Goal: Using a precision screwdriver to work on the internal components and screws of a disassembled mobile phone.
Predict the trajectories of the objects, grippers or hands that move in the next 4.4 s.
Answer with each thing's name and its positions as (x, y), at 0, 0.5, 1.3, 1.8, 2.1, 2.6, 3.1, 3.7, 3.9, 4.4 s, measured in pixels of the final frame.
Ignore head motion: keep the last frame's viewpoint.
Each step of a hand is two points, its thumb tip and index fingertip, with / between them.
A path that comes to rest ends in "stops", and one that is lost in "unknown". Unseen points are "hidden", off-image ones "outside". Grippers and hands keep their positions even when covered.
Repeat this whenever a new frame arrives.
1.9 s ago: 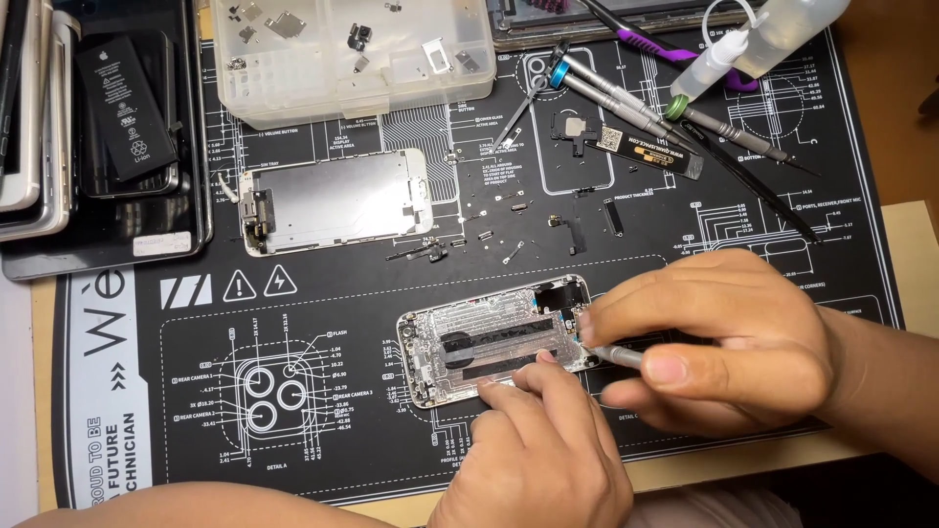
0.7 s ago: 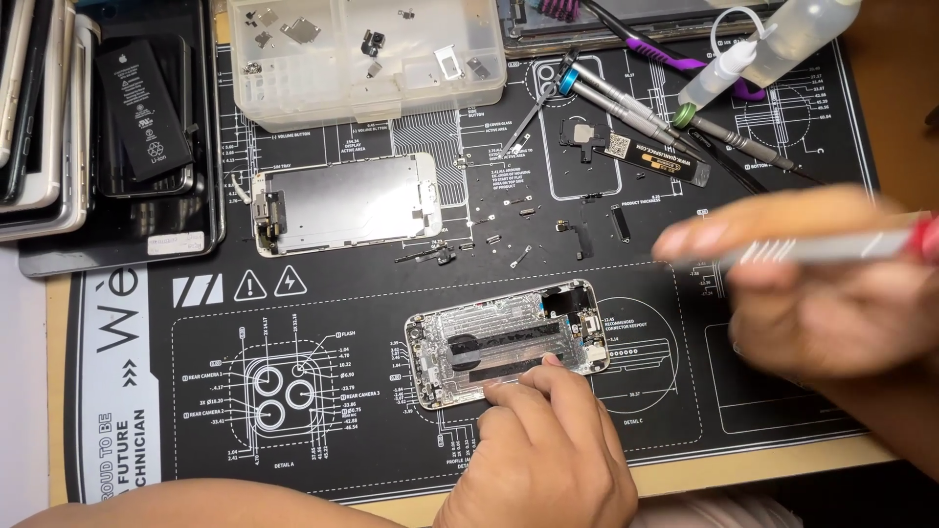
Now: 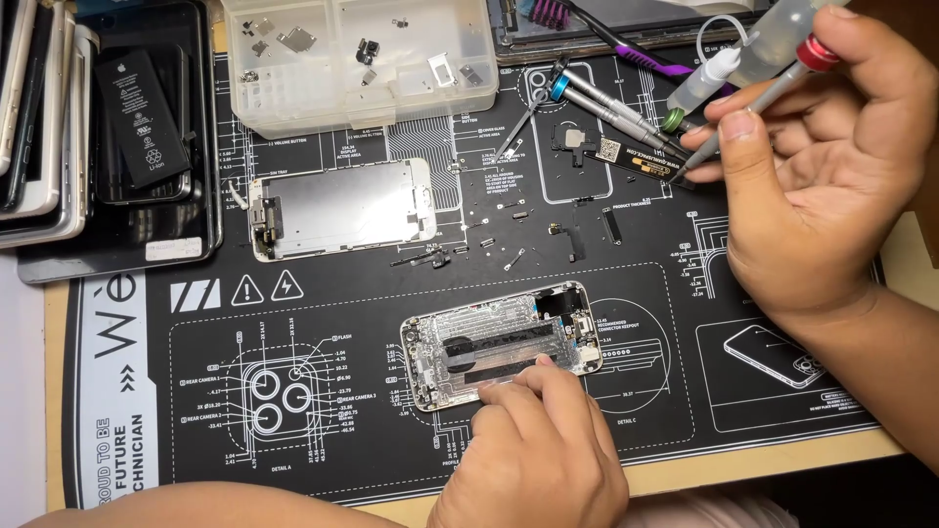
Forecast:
red-capped precision screwdriver: (756, 107) (758, 112) (735, 125) (650, 197) (605, 254) (599, 255) (596, 255) (597, 256) (601, 259) (618, 285)
right hand: (737, 110)/(829, 26) (739, 111)/(831, 26) (718, 124)/(785, 44) (632, 206)/(655, 111) (585, 294)/(594, 180) (578, 291)/(586, 182) (577, 290)/(586, 182) (577, 292)/(588, 183) (582, 297)/(594, 187) (598, 337)/(625, 223)

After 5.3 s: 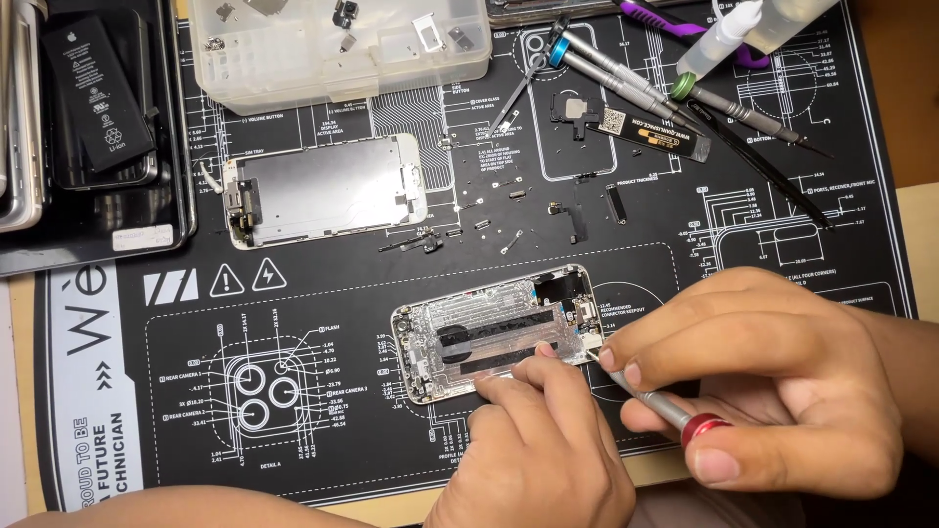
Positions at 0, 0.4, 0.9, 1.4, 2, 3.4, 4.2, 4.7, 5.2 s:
red-capped precision screwdriver: (657, 400) (651, 403) (655, 416) (646, 399) (649, 391) (686, 149) (649, 290) (668, 294) (669, 297)
left hand: (547, 354)/(551, 356) (554, 365)/(553, 350) (553, 357)/(553, 358) (549, 360)/(549, 361) (550, 360)/(556, 353) (562, 375)/(544, 364) (557, 393)/(538, 371) stops
right hand: (700, 451)/(630, 379) (686, 444)/(621, 375) (685, 457)/(612, 379) (675, 438)/(615, 372) (688, 423)/(605, 366) (666, 153)/(651, 148) (635, 296)/(619, 285) (661, 295)/(647, 295) (657, 305)/(639, 303)

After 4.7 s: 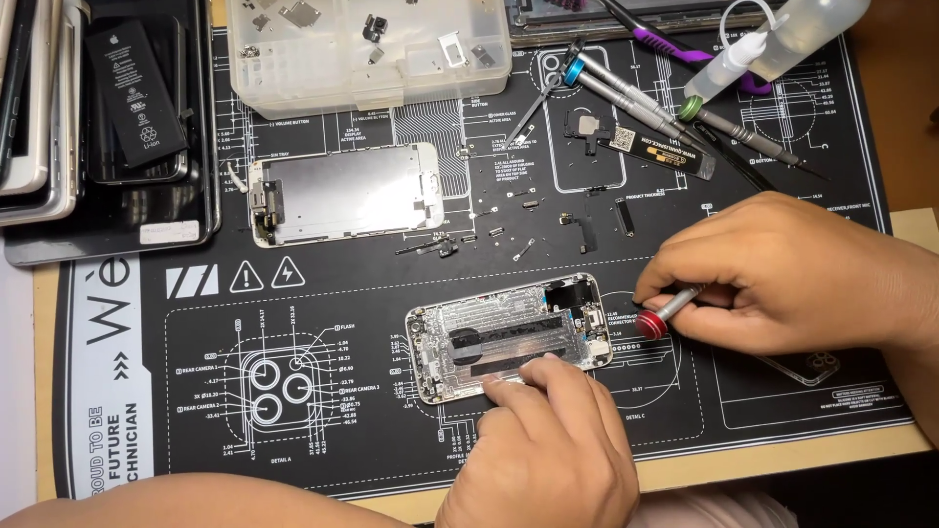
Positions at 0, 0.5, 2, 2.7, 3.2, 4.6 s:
red-capped precision screwdriver: (675, 305) (676, 308) (679, 317) (672, 316) (664, 325) (672, 310)
right hand: (668, 306)/(654, 306) (664, 316)/(646, 313) (661, 330)/(639, 324) (659, 329)/(631, 317) (651, 335)/(627, 325) (665, 319)/(648, 313)

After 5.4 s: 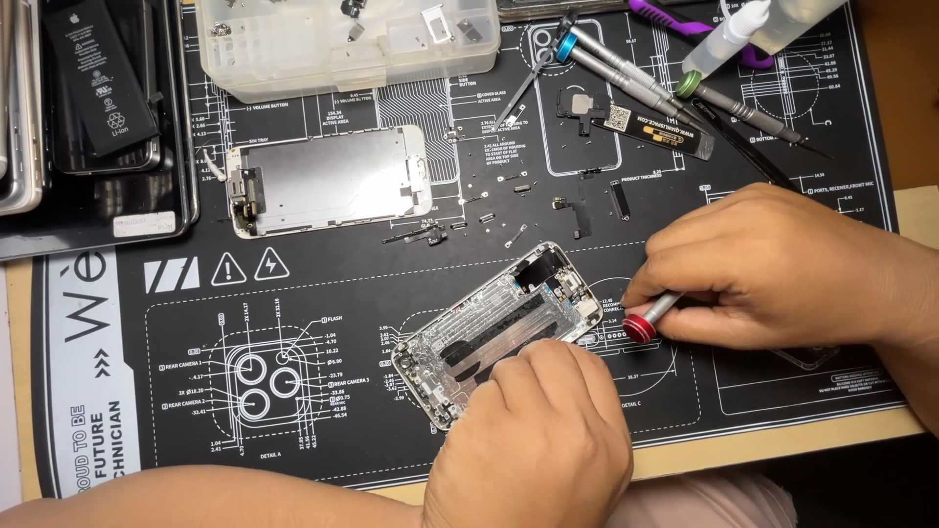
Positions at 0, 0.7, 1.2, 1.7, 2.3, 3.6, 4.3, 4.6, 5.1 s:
red-capped precision screwdriver: (660, 308) (673, 264) (671, 264) (645, 286) (642, 283) (695, 234) (684, 232) (681, 231) (691, 230)
open silver phone housing: (496, 334) (520, 340) (531, 336) (531, 338) stops
left hand: (557, 378)/(556, 389) (532, 342)/(508, 338) (548, 335)/(536, 321) (611, 330)/(534, 330) (608, 344)/(523, 329) (591, 343)/(595, 295) (603, 357)/(603, 296) (605, 356)/(603, 294) (611, 351)/(602, 302)
right hand: (651, 315)/(639, 308) (644, 282)/(647, 272) (641, 282)/(644, 272) (642, 300)/(631, 297) (638, 299)/(632, 303) (662, 262)/(662, 211) (654, 263)/(652, 222) (652, 263)/(650, 222) (658, 262)/(661, 217)

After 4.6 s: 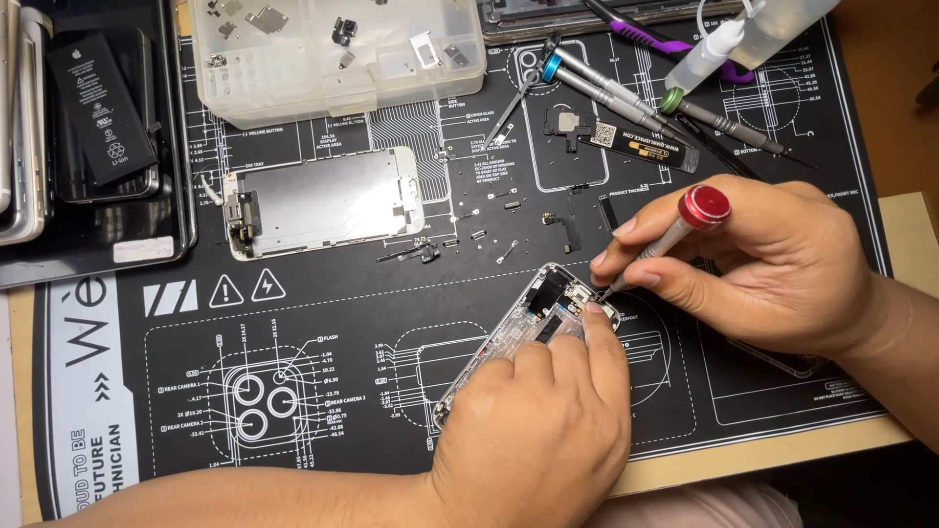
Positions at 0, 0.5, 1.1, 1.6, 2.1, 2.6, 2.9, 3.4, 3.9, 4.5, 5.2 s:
red-capped precision screwdriver: (662, 245) (671, 243) (671, 249) (670, 248) (667, 251) (665, 251) (663, 251) (671, 250) (689, 242) (686, 244) (664, 256)
left hand: (593, 369)/(590, 307) (598, 364)/(589, 315) (594, 369)/(592, 309) (596, 364)/(592, 311) (583, 346)/(570, 324) (595, 357)/(583, 312) (587, 346)/(582, 309) (588, 351)/(583, 305) (588, 357)/(593, 301) (587, 354)/(593, 300) (583, 328)/(576, 348)
right hand: (635, 276)/(631, 237) (641, 275)/(641, 232) (638, 280)/(642, 233) (635, 282)/(641, 238) (636, 285)/(638, 241) (638, 283)/(635, 237) (637, 282)/(632, 237) (645, 278)/(638, 237) (658, 271)/(654, 229) (654, 272)/(654, 229) (635, 284)/(635, 247)

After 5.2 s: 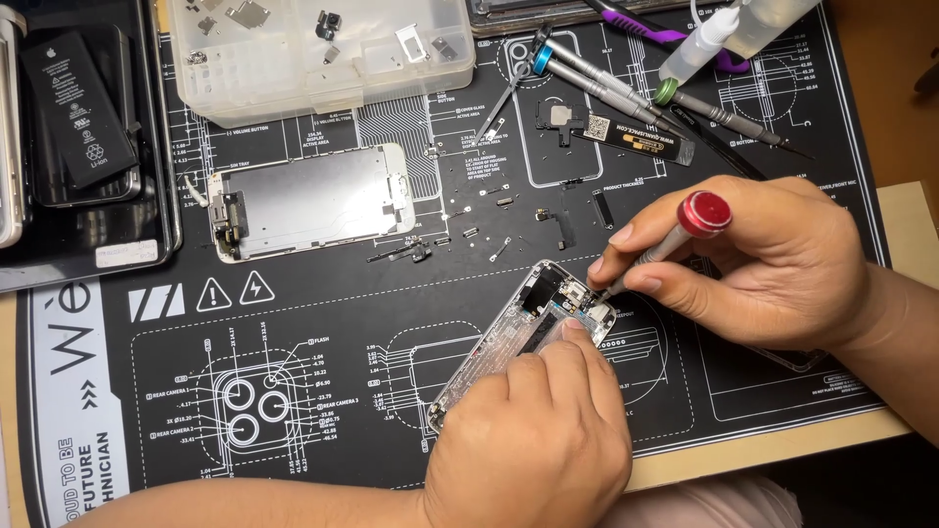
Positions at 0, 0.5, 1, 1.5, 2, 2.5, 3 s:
red-capped precision screwdriver: (659, 252) (653, 250) (658, 239) (674, 234) (660, 238) (656, 237) (663, 229)
left hand: (577, 327)/(570, 348) (582, 336)/(576, 319) (588, 342)/(582, 312) (572, 323)/(567, 349) (582, 337)/(576, 325) (586, 331)/(576, 329) (586, 334)/(580, 340)
right hand: (630, 281)/(629, 244) (626, 280)/(621, 243) (637, 269)/(626, 235) (646, 262)/(636, 236) (641, 266)/(628, 237) (637, 266)/(626, 238) (648, 257)/(635, 224)

